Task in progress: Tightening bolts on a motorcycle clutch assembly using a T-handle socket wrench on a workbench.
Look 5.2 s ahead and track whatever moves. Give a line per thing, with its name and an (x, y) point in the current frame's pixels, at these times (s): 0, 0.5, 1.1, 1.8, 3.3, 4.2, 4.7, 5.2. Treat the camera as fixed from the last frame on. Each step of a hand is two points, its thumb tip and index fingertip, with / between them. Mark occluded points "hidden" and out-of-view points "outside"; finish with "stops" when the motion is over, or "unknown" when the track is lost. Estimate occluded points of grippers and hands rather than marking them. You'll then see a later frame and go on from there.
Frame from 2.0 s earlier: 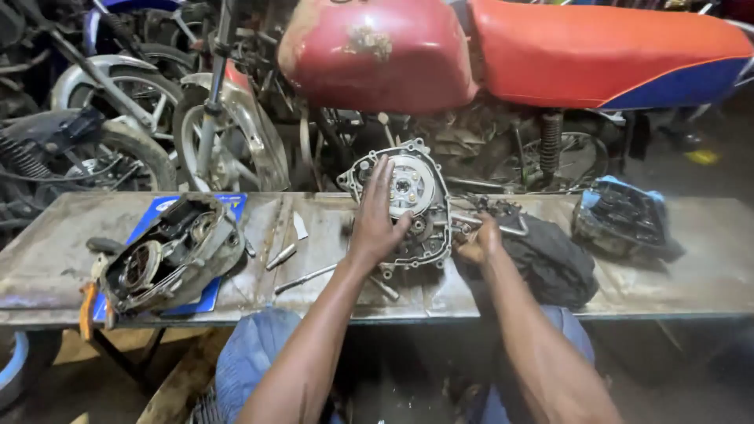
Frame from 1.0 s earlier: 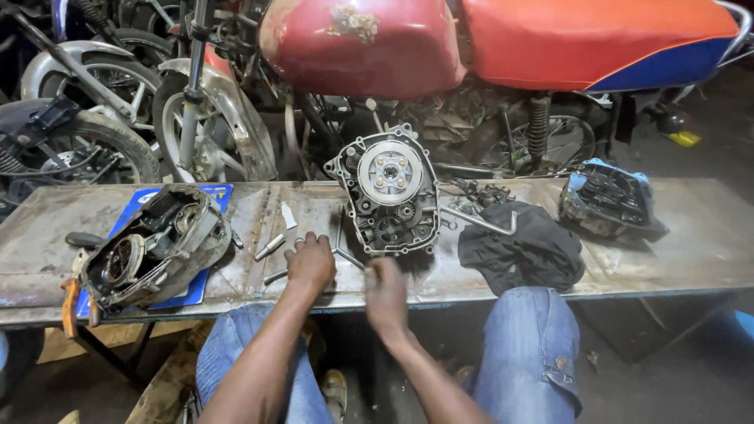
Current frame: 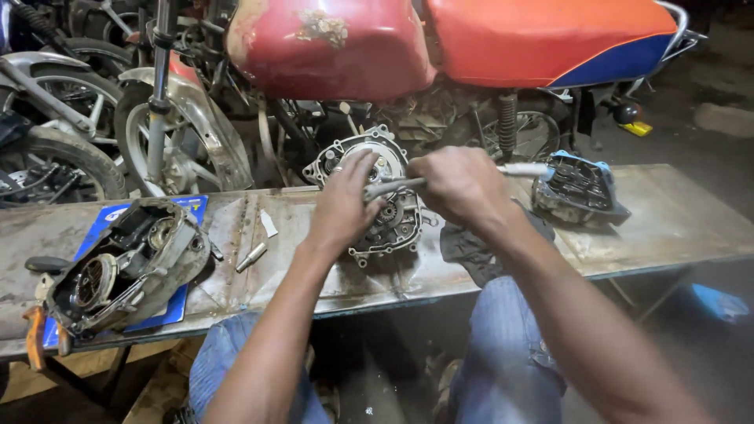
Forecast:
three-way Y-shaped socket wrench: (445, 178) (386, 176) (388, 182) (382, 177) (390, 189) (474, 163) (469, 162) (447, 160)
left hand: (379, 204)/(375, 156) (376, 213)/(377, 164) (377, 197)/(376, 169) (345, 178)/(343, 157) (373, 207)/(338, 156) (390, 199)/(359, 180) (374, 169)/(361, 183) (366, 166)/(374, 154)
right hand: (424, 189)/(420, 184) (381, 179)/(401, 190) (379, 176)/(388, 181) (374, 171)/(385, 183) (383, 181)/(390, 194) (437, 170)/(439, 165) (440, 170)/(444, 167) (420, 170)/(425, 174)

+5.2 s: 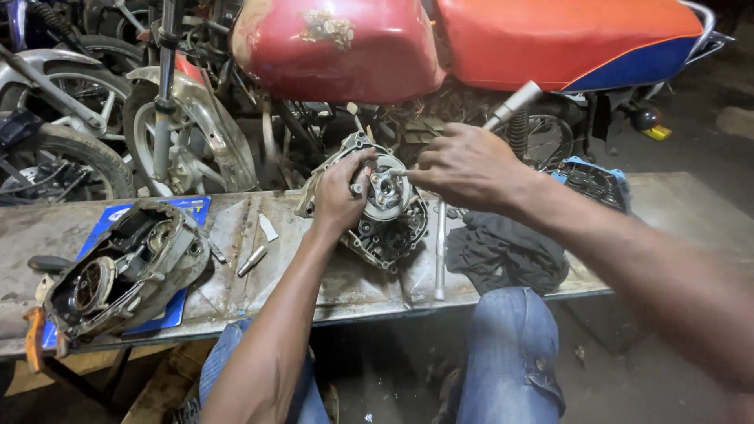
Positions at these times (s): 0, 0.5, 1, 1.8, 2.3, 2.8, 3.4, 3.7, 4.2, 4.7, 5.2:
engine crankcase with clutch assembly: (375, 203) (375, 205) (372, 203) (371, 206) (367, 197) (367, 196) (366, 196) (349, 206) (369, 199) (372, 198) (380, 206)
three-way Y-shaped socket wrench: (450, 167) (451, 170) (462, 166) (457, 178) (448, 169) (447, 166) (463, 149) (428, 145) (471, 177) (460, 191) (450, 195)
left hand: (368, 170)/(377, 158) (366, 168)/(373, 161) (392, 221)/(363, 183) (398, 211)/(409, 166) (390, 177)/(380, 152) (374, 186)/(386, 147) (389, 200)/(381, 146) (376, 206)/(352, 168) (391, 216)/(395, 153) (389, 232)/(355, 200) (365, 224)/(385, 156)
right hand: (423, 175)/(428, 180) (433, 178)/(430, 180) (430, 180)/(447, 175) (431, 178)/(439, 184) (422, 169)/(434, 175) (425, 155)/(442, 178) (407, 165)/(417, 153) (400, 157)/(410, 154) (435, 172)/(449, 172) (435, 196)/(450, 198) (412, 200)/(425, 203)

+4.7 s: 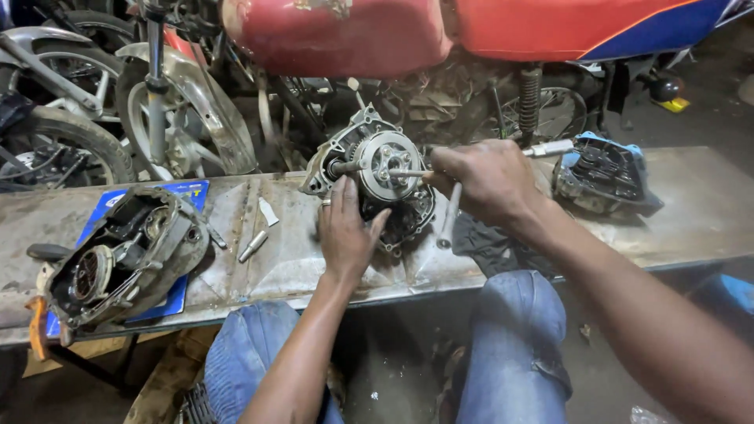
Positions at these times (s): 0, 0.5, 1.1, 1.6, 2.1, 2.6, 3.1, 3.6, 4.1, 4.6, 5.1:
three-way Y-shaped socket wrench: (465, 172) (454, 176) (434, 168) (430, 166) (445, 147) (446, 143) (441, 153) (442, 159) (431, 160) stops
left hand: (390, 215)/(354, 182) (365, 207)/(385, 134) (379, 206)/(392, 147) (377, 202)/(388, 148) (375, 205)/(392, 142) (395, 208)/(367, 147) (396, 124)/(400, 121) (406, 159)/(424, 159) (400, 156)/(412, 152) (399, 150)/(403, 159) (394, 152)/(399, 144)
right hand: (438, 178)/(454, 180) (414, 183)/(427, 185) (404, 161)/(417, 178) (410, 169)/(429, 185) (409, 165)/(428, 165) (408, 154)/(426, 156) (406, 159)/(416, 167) (417, 154)/(420, 167) (409, 163)/(410, 171) (394, 142)/(424, 171) (395, 152)/(419, 171)

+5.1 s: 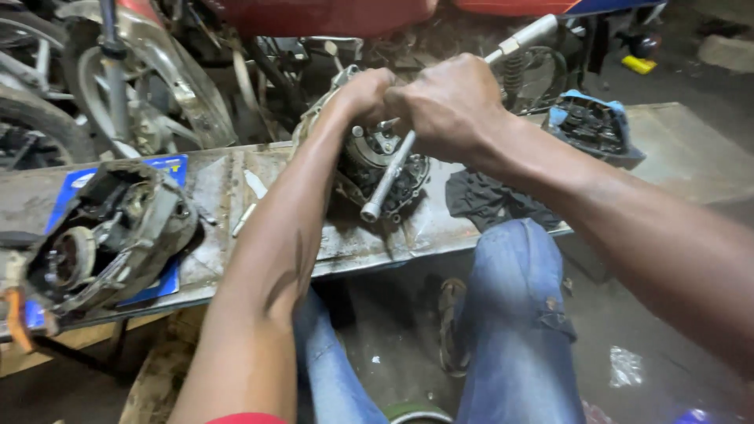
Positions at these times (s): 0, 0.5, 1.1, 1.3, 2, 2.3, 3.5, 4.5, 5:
engine crankcase with clutch assembly: (369, 151) (373, 148) (377, 142) (379, 142) (373, 145) (370, 143) (363, 128) stops
three-way Y-shaped socket wrench: (434, 106) (450, 96) (495, 95) (500, 87) (487, 90) (479, 93) (495, 78) (487, 81) (475, 81)
left hand: (385, 110)/(389, 101) (411, 104)/(402, 95) (409, 97)/(413, 93) (407, 104)/(414, 99) (409, 117)/(416, 105) (407, 119)/(416, 104) (418, 166)/(414, 125) (401, 111)/(392, 101) (414, 97)/(392, 101)
right hand: (393, 102)/(419, 122) (428, 110)/(417, 110) (447, 124)/(459, 119) (445, 119)/(459, 118) (435, 118)/(455, 122) (437, 117)/(452, 124) (440, 107)/(458, 98) (426, 103)/(440, 99) (410, 101)/(451, 107)

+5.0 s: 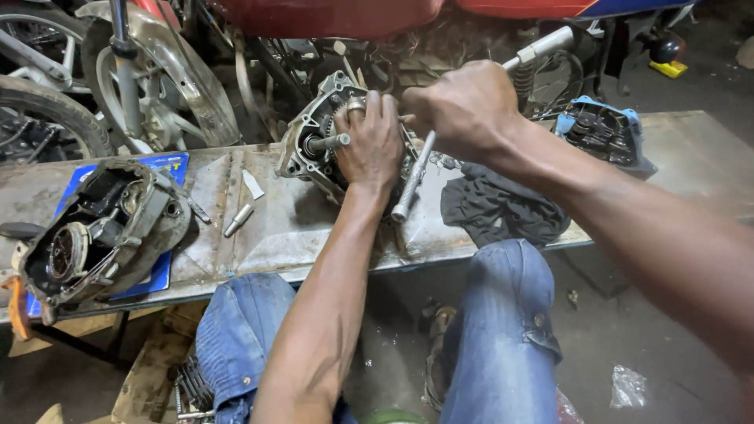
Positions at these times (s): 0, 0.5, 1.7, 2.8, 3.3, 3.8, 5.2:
three-way Y-shaped socket wrench: (445, 108) hidden (433, 180) (440, 195) stops
L-shaped socket wrench: hidden hidden hidden hidden (460, 82) (441, 117) (504, 142)
left hand: (406, 110)/(384, 114) (385, 107)/(376, 98) (393, 151)/(393, 126) (387, 162)/(393, 153) (400, 166)/(398, 154) (408, 191)/(336, 164) (362, 176)/(347, 190)

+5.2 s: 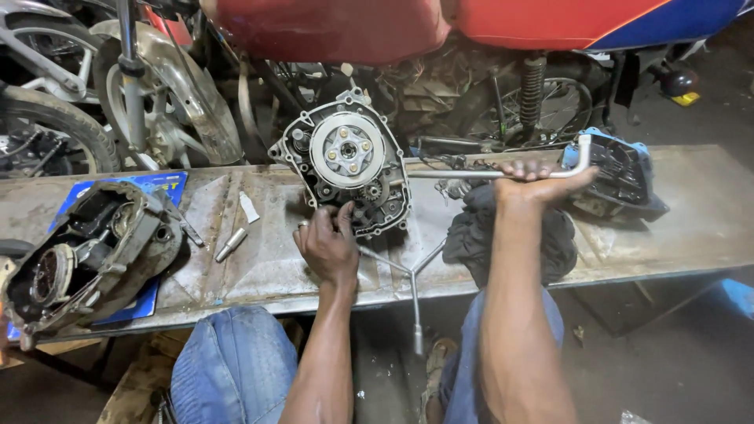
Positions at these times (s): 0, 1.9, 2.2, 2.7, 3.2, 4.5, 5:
three-way Y-shaped socket wrench: (412, 273) hidden hidden (360, 319) (277, 243) (369, 281) (369, 281)
L-shaped socket wrench: (501, 174) (480, 177) (486, 169) (472, 181) (466, 183) (500, 178) (505, 180)
right hand: (592, 171)/(540, 175) (558, 163)/(522, 162) (568, 159)/(523, 164) (540, 173)/(505, 179) (496, 172)/(485, 177) (541, 161)/(528, 170) (550, 159)/(534, 169)

